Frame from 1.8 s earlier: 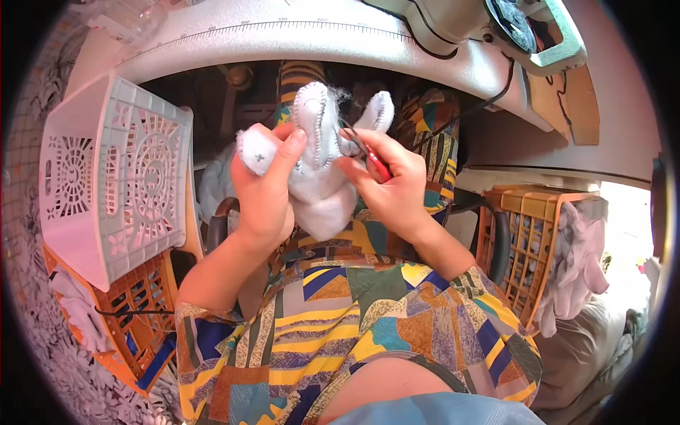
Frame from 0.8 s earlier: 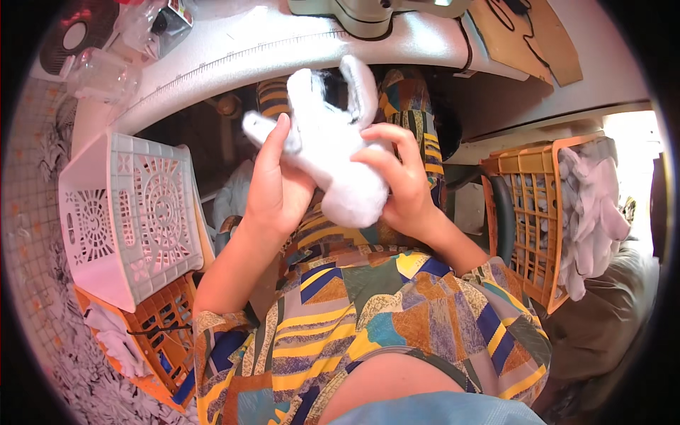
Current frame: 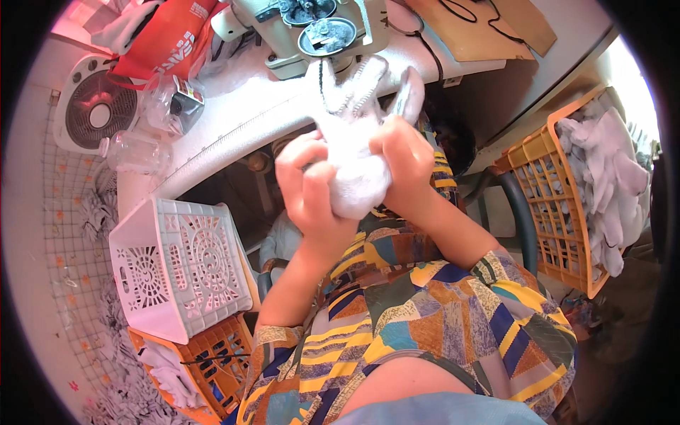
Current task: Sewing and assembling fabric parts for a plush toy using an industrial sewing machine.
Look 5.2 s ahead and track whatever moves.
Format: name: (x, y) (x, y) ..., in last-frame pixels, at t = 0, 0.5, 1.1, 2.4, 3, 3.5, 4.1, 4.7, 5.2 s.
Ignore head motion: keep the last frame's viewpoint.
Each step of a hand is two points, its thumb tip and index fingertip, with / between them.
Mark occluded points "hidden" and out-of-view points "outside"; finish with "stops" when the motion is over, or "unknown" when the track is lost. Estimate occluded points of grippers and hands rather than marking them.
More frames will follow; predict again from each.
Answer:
white fleece glove: (354, 143) (362, 160) (352, 166) (375, 195) (360, 158) (360, 170) (375, 180) (368, 178) (373, 174)
left hand: (360, 164)/(334, 168) (335, 173)/(327, 166) (340, 171)/(299, 145) (341, 150)/(348, 126) (377, 184)/(372, 169) (377, 201)/(358, 154) (351, 162)/(347, 166) (368, 185)/(366, 176) (330, 168)/(330, 171)
right hand: (362, 158)/(368, 142) (377, 142)/(372, 106) (374, 189)/(371, 108) (382, 182)/(335, 114) (362, 138)/(369, 103) (383, 149)/(369, 123) (406, 146)/(396, 138) (411, 173)/(399, 161) (416, 182)/(408, 188)

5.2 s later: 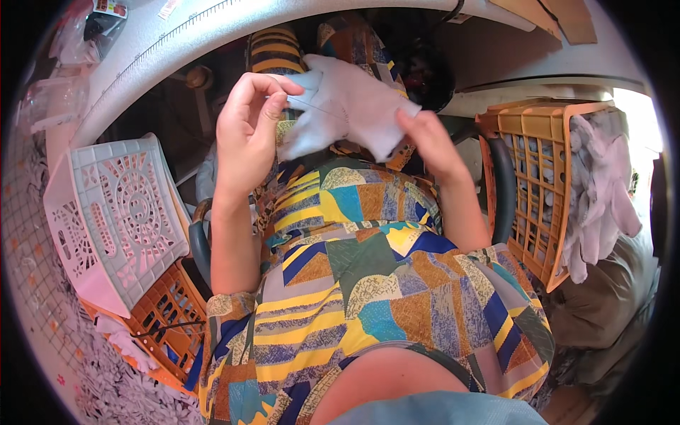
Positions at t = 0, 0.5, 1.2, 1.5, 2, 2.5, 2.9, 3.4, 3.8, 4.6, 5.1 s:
white fleece glove: (345, 106) (355, 99) (355, 99) (355, 99) (355, 99) (322, 99) (327, 75) (371, 86) (349, 86) (337, 78) (344, 90)
red thread snips: hidden (438, 83) (400, 130) (380, 115) (447, 77) hidden hidden hidden hidden hidden hidden
left hand: (283, 91)/(283, 95) (313, 105)/(312, 112) (316, 93)/(316, 100) (322, 97)/(320, 102) (180, 117)/(168, 115) (345, 191)/(338, 167) (336, 119)/(337, 94) (404, 146)/(378, 109) (338, 74)/(338, 41) (408, 149)/(415, 128) (289, 60)/(272, 45)
right hand: (391, 119)/(378, 122) (433, 81)/(431, 81) (388, 128)/(410, 106) (372, 117)/(402, 117) (443, 84)/(454, 76) (350, 110)/(346, 101) (335, 78)/(364, 69) (384, 41)/(423, 3) (388, 116)/(366, 10) (374, 47)/(380, 28) (345, 71)/(356, 29)

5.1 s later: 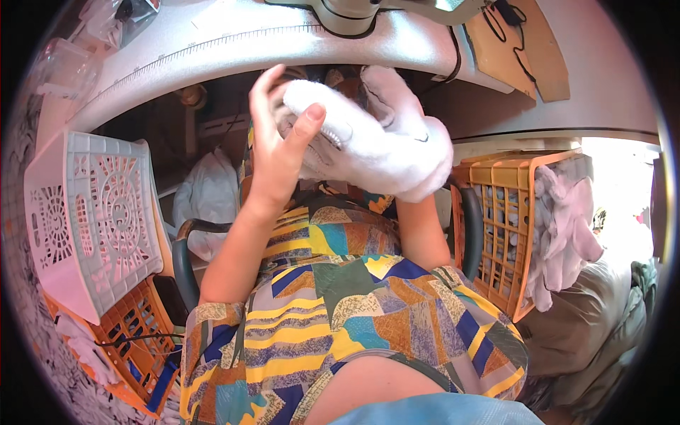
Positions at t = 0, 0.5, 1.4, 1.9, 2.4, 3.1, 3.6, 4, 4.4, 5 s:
white fleece glove: (372, 138) (340, 165) (337, 187) (345, 181) (353, 182) (352, 184) (345, 177) (340, 176) stops
left hand: (316, 101)/(297, 82) (315, 111)/(308, 123) (312, 111)/(329, 131) (313, 113)/(325, 132) (319, 122)/(329, 137) (313, 123)/(325, 136) (293, 115)/(299, 130) (285, 113)/(293, 127) (282, 116)/(289, 129) (280, 115)/(286, 131)
right hand: (352, 119)/(368, 83) (436, 139)/(434, 123) (339, 185)/(341, 169) (369, 199)/(376, 181) (445, 157)/(444, 154) (407, 165)/(413, 162) (455, 119)/(461, 115) (457, 125)/(465, 105) (445, 133)/(461, 101) (428, 129)/(429, 122)

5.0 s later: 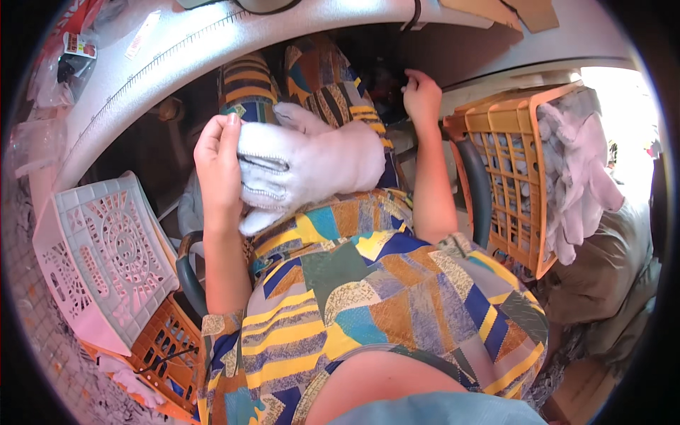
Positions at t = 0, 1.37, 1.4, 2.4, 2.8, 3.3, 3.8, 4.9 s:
white fleece glove: (306, 165) (245, 92) (243, 86) (311, 80) stops
black knit cuff: hidden outside outside outside (414, 26) (391, 34) (388, 31) (383, 53)
left hand: (232, 117)/(243, 131) (337, 125)/(367, 104) (343, 121)/(374, 99) outside outside/(420, 5) outside (379, 19)/outside (351, 8)/(370, 24)
right hand: (410, 82)/(410, 75) outside outside outside (433, 84)/(444, 64) (416, 96)/(428, 72) (402, 70)/(423, 52) (382, 100)/(402, 89)

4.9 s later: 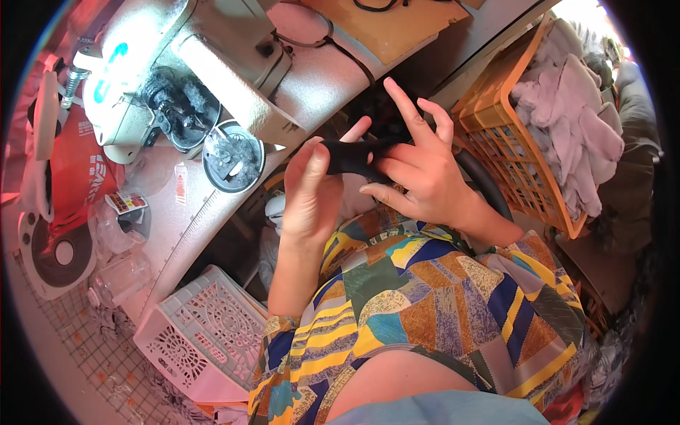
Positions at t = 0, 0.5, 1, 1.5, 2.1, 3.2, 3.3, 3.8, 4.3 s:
white fleece glove: (313, 207) (313, 207) (313, 207) (313, 207) (306, 205) (309, 244) (315, 252) (322, 248) (301, 244)
black knit cuff: (356, 157) (370, 154) (348, 143) (375, 162) (421, 98) (342, 224) (317, 223) (317, 233) (295, 213)
left hand: (319, 144)/(338, 140) (356, 160)/(372, 143) (287, 162)/(344, 110) (346, 165)/(369, 145) (349, 200)/(354, 191) (296, 260)/(288, 262) (298, 265)/(284, 261) (320, 285)/(296, 283) (307, 259)/(287, 266)
right hand: (370, 188)/(381, 170) (365, 194)/(398, 160) (375, 188)/(380, 169) (379, 180)/(380, 155) (405, 201)/(401, 114) (362, 248)/(329, 227) (359, 248)/(328, 229) (334, 253)/(316, 233) (331, 246)/(335, 223)

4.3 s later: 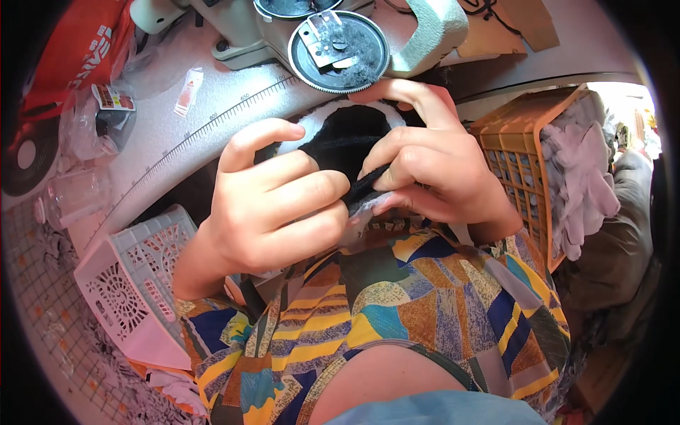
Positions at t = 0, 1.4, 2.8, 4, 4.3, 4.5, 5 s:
white fleece glove: (351, 191) (292, 109) (302, 105) (288, 119) (284, 118) (287, 118) (293, 124)
black knit cuff: (348, 154) (275, 44) (287, 55) (276, 62) (264, 60) (272, 57) (277, 56)
left hand: (341, 214)/(322, 215) (266, 72)/(257, 72) (262, 87)/(257, 72) (238, 110)/(235, 106) (235, 96)/(224, 94) (251, 84)/(241, 78) (254, 99)/(247, 87)
right hand: (375, 206)/(391, 180) (347, 28)/(346, 19) (361, 110)/(364, 80) (302, 163)/(312, 95) (303, 151)/(313, 98) (309, 146)/(316, 92) (325, 138)/(320, 85)

